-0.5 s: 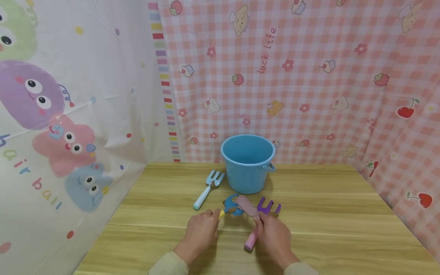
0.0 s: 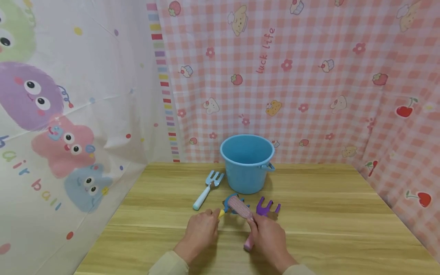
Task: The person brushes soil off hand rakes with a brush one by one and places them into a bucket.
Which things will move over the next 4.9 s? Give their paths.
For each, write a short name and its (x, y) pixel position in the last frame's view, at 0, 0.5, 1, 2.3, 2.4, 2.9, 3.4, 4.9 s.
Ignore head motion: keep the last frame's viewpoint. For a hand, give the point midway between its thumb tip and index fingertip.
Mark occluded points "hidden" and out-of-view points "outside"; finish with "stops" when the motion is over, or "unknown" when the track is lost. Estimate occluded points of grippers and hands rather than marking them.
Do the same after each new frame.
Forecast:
pink brush: (249, 217) (254, 216) (259, 212) (251, 216) (249, 218) (260, 216) (252, 217) (257, 215)
right hand: (247, 214) (251, 213) (255, 210) (249, 215) (248, 216) (257, 214) (249, 216) (255, 214)

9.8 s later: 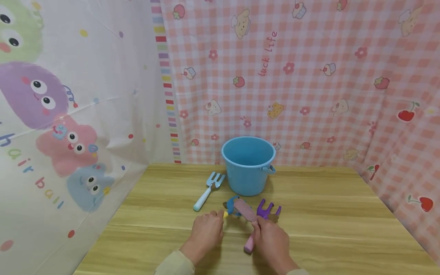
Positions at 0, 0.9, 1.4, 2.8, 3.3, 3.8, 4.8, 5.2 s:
blue hand rake with yellow handle: (226, 214) (226, 214) (226, 214) (223, 215) (221, 212) (222, 211) (219, 208) (224, 208)

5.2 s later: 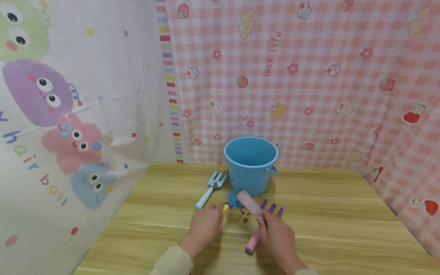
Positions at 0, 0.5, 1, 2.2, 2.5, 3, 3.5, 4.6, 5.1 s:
blue hand rake with yellow handle: (226, 208) (226, 208) (225, 208) (215, 195) (220, 195) (231, 204) (230, 204) (231, 206) (219, 186)
pink brush: (258, 213) (269, 212) (263, 210) (277, 209) (264, 208) (259, 210) (259, 210) (265, 208) (283, 208)
left hand: (221, 208) (222, 207) (222, 210) (215, 195) (219, 194) (227, 208) (226, 206) (227, 207) (217, 190)
right hand: (256, 212) (267, 211) (259, 207) (272, 206) (262, 206) (258, 204) (257, 206) (262, 206) (279, 205)

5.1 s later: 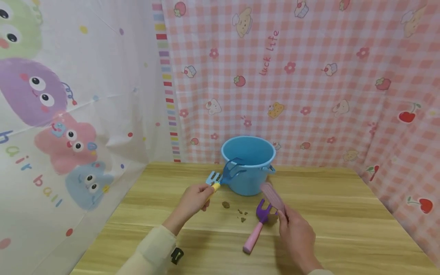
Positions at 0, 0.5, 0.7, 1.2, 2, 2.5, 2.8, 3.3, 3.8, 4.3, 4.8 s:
blue hand rake with yellow handle: (217, 186) (214, 162) (217, 155) (233, 151) (243, 155) (250, 156) (253, 158) (254, 159) (254, 162) stops
pink brush: (280, 207) (297, 211) (306, 213) (316, 219) (316, 222) (314, 222) stops
left hand: (214, 190) (212, 167) (214, 159) (225, 153) (234, 155) (241, 154) (243, 155) (243, 153) stops
right hand: (277, 205) (294, 210) (303, 213) (312, 217) (312, 222) (311, 222) (312, 222) stops

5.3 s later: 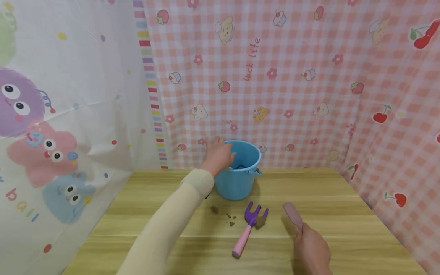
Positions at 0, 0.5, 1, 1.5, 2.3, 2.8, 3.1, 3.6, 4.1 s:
left hand: (232, 149) (234, 156) (221, 179) (199, 193) (194, 199) (195, 200) (190, 200) stops
right hand: (295, 223) (297, 223) (296, 223) (295, 223) (297, 223) (295, 223) (294, 223) (290, 219) (288, 218)

